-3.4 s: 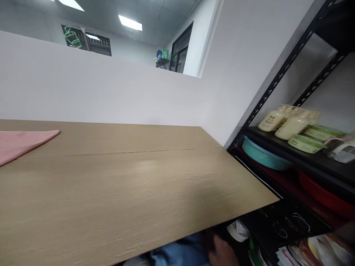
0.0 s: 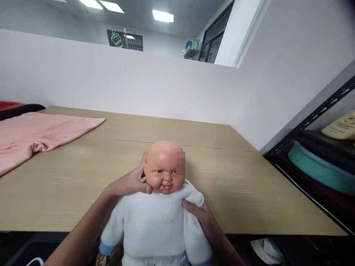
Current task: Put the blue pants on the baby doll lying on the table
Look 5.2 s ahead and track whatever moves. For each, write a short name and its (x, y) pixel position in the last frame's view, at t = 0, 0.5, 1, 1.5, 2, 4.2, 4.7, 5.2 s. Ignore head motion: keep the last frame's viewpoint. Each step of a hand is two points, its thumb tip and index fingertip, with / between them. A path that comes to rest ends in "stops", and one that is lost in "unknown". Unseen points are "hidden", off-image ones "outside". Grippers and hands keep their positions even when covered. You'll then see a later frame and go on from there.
baby doll in white outfit: (155, 233) (160, 181) (164, 150) (163, 145) (164, 145) (162, 148) stops
blue pants with elephant bib: (192, 245) (192, 245) (192, 245) (192, 245) (192, 245) (192, 245) (184, 239) (172, 223)
left hand: (151, 191)/(162, 153) (162, 148)/(165, 142) unknown
right hand: (183, 199)/(178, 189) (178, 165)/(174, 167) (182, 151)/(179, 154) (185, 154)/(188, 151) (183, 156)/(187, 152) unknown

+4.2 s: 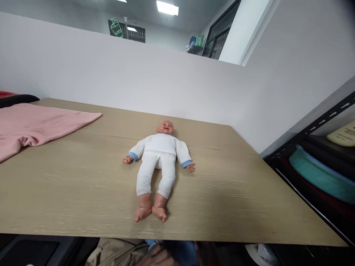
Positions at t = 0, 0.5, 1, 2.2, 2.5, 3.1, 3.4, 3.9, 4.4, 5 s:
blue pants with elephant bib: (180, 252) (178, 250) (164, 239) (168, 224) (164, 234) (146, 254) (153, 238) (168, 247) (157, 221) (158, 225)

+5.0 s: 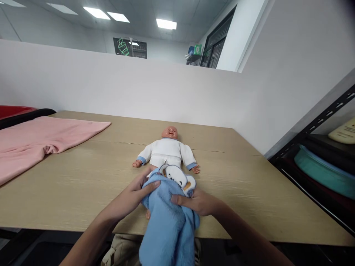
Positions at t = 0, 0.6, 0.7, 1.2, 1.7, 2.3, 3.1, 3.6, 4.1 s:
blue pants with elephant bib: (169, 218) (168, 220) (168, 215) (167, 212) (161, 213) (162, 222) (167, 204) (167, 201) (174, 205)
left hand: (161, 180)/(163, 170) (163, 202)/(167, 185) (160, 194)/(161, 178) (155, 204)/(164, 200) (152, 209)/(150, 210) (145, 213)/(149, 198) (149, 194)/(147, 188) (161, 183)/(160, 168) (171, 181)/(172, 176)
right hand: (171, 201)/(161, 192) (166, 219)/(152, 208) (163, 221)/(151, 212) (164, 202)/(154, 191) unknown

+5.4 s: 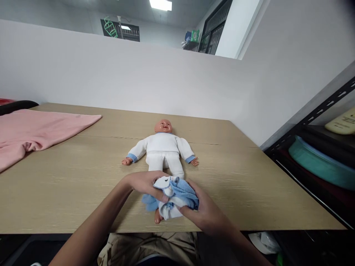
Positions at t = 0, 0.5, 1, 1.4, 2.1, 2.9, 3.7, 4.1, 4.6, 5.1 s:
blue pants with elephant bib: (173, 196) (179, 198) (178, 205) (177, 204) (170, 195) (164, 192) (165, 169) (165, 169) (165, 168) (166, 164)
left hand: (169, 204)/(175, 195) (175, 199)/(175, 191) (172, 202)/(173, 193) (172, 203)/(175, 188) (168, 196)/(174, 182) (149, 188)/(148, 182) (153, 149)/(150, 153) (149, 149)/(147, 154) (148, 144)/(149, 149) (152, 146)/(152, 151)
right hand: (177, 206)/(174, 183) (189, 207)/(186, 198) (191, 213)/(188, 200) (185, 208)/(187, 194) (186, 199)/(185, 179) (186, 185)/(185, 185) (178, 148)/(179, 152) (180, 148)/(179, 150) (182, 147)/(179, 150) (177, 145)/(177, 150)

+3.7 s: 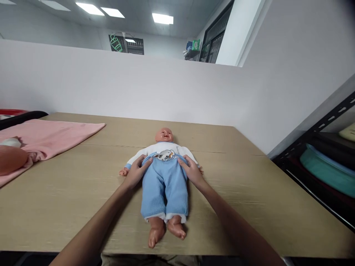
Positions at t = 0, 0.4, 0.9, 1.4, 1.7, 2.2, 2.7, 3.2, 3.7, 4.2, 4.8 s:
blue pants with elephant bib: (165, 181) (166, 180) (166, 180) (166, 175) (167, 178) (166, 177) (164, 181) (165, 176) (161, 173) (159, 169) (159, 172)
left hand: (153, 159)/(150, 163) (149, 159)/(147, 164) (148, 154)/(149, 159) (152, 156)/(152, 160) (150, 172)/(152, 166) (150, 161)/(153, 160) (144, 158)/(143, 165) (147, 150)/(147, 154) (142, 149)/(142, 152) (144, 151)/(143, 151) (142, 136)/(141, 145)
right hand: (179, 158)/(180, 162) (182, 158)/(180, 160) (183, 157)/(181, 159) (178, 155)/(178, 160) (185, 165)/(185, 169) (183, 159)/(178, 161) (180, 159)/(181, 162) (181, 149)/(183, 151) (143, 151)/(138, 151) (153, 141)/(145, 139) (152, 141)/(146, 142)

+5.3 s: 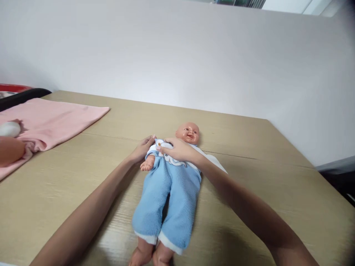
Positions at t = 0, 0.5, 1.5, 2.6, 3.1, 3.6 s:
baby doll in white outfit: (176, 163) (181, 162) (192, 158) (189, 163) stops
blue pants with elephant bib: (170, 188) (176, 186) (193, 184) (192, 189) stops
right hand: (157, 147)/(162, 149) (168, 145)/(171, 146) (190, 139)/(190, 143) (231, 180)/(234, 169) (223, 153)/(231, 148) (218, 161)/(215, 157)

